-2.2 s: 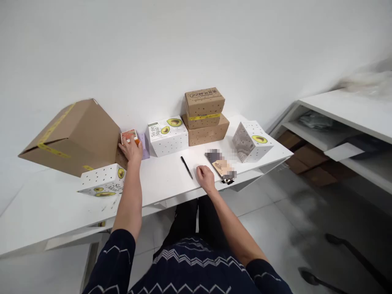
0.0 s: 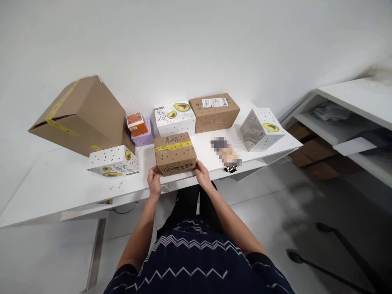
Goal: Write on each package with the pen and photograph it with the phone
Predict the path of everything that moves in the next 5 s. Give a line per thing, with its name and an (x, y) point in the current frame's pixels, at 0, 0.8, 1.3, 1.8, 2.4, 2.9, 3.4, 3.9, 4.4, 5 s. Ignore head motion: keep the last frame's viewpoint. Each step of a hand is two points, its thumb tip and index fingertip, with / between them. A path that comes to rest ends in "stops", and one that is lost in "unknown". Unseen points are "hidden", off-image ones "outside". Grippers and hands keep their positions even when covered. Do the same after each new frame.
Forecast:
black pen: (192, 153) (192, 153) (192, 153) (192, 153) (192, 153) (192, 153) (192, 153) (192, 153) (202, 144) (200, 136)
left hand: (161, 173)/(158, 168) (157, 172)/(153, 162) (148, 169)/(151, 163) (159, 170)/(152, 160) (161, 176)/(155, 169) (148, 164)/(150, 157) (168, 169)/(159, 154) (182, 166)/(181, 158) (183, 160)/(178, 153) (182, 158)/(179, 154)
right hand: (195, 172)/(190, 160) (192, 165)/(192, 158) (197, 165)/(193, 162) (189, 165)/(189, 155) (189, 171)/(190, 162) (193, 168)/(192, 162) (192, 161)/(188, 164) (198, 157)/(199, 157) (201, 148)/(202, 150) (189, 141)/(190, 143)

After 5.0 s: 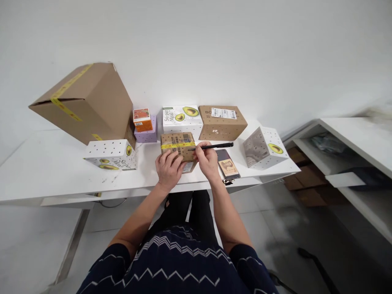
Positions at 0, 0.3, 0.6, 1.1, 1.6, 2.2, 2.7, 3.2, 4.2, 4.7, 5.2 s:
black pen: (215, 146) (202, 146) (201, 145) (207, 144) (218, 148) (202, 164) stops
smartphone with patterned case: (227, 164) (227, 164) (227, 164) (227, 164) (227, 164) (227, 164) (226, 163) (230, 168) (188, 175) stops
right hand: (197, 146)/(197, 149) (192, 149)/(193, 151) (191, 149)/(191, 152) (191, 149)/(191, 153) (207, 153)/(207, 157) (205, 160)/(207, 158) (218, 165)/(228, 159) (238, 168)/(224, 163) (196, 164)/(179, 165) (196, 164)/(180, 164) (198, 163)/(177, 162)

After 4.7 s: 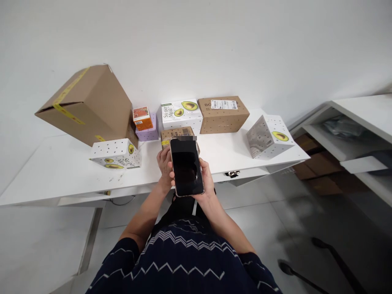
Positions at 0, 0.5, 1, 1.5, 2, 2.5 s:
small brown dotted box with yellow tape: (178, 138) (178, 138) (178, 138) (178, 146) (149, 146) (143, 145)
smartphone with patterned case: (186, 166) (187, 165) (216, 162) (229, 154) (224, 152) (225, 149)
white dotted avocado box: (116, 154) (116, 154) (116, 154) (116, 154) (116, 154) (107, 158)
right hand: (196, 157)/(179, 158) (197, 157)/(177, 157) (225, 157)/(212, 153) (224, 155)/(233, 148) (221, 153)/(228, 146) (222, 152)/(228, 144)

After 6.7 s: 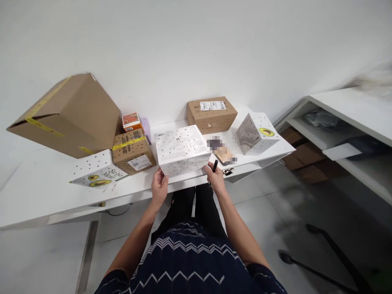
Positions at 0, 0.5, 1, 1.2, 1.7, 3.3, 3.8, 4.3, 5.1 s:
black pen: (214, 169) (215, 163) (207, 164) stops
smartphone with patterned case: (222, 151) (222, 151) (222, 151) (222, 151) (220, 150) (172, 167) (167, 170) (199, 161) (222, 154)
left hand: (167, 176)/(163, 169) (160, 177)/(160, 170) (183, 170)/(182, 160) (184, 168)/(183, 160) (185, 168)/(183, 159) unknown
right hand: (205, 166)/(204, 161) (212, 156)/(209, 156) unknown

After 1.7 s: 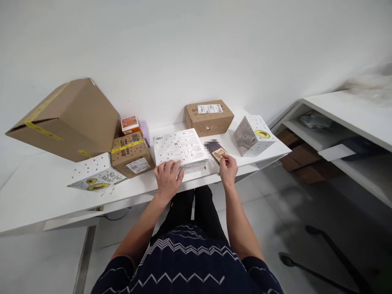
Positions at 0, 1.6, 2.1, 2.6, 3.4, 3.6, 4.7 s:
black pen: (205, 166) (205, 166) (205, 166) (205, 166) (206, 164) (221, 143) (200, 143)
smartphone with patterned case: (218, 152) (170, 169) (165, 171) (195, 162) (218, 155) stops
right hand: (222, 157)/(220, 154) (187, 156)/(164, 162) (181, 159)/(163, 165) unknown

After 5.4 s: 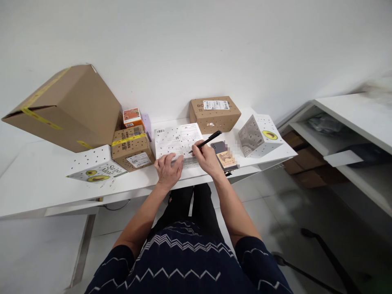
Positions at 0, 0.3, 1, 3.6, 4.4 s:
black pen: (206, 141) (235, 140) (206, 159) stops
smartphone with patterned case: (225, 156) (225, 156) (223, 153) (190, 178) (235, 161)
white dotted avocado box: (179, 145) (181, 144) (181, 144) (181, 144) (175, 136)
left hand: (181, 162)/(182, 157) (181, 162)/(183, 157) (181, 162)/(182, 157) (183, 167)/(179, 157) (177, 150)/(176, 144)
right hand: (194, 146)/(194, 149) (218, 143)/(215, 147) (216, 156)/(228, 149) (200, 165)/(176, 168) (237, 157)/(233, 153)

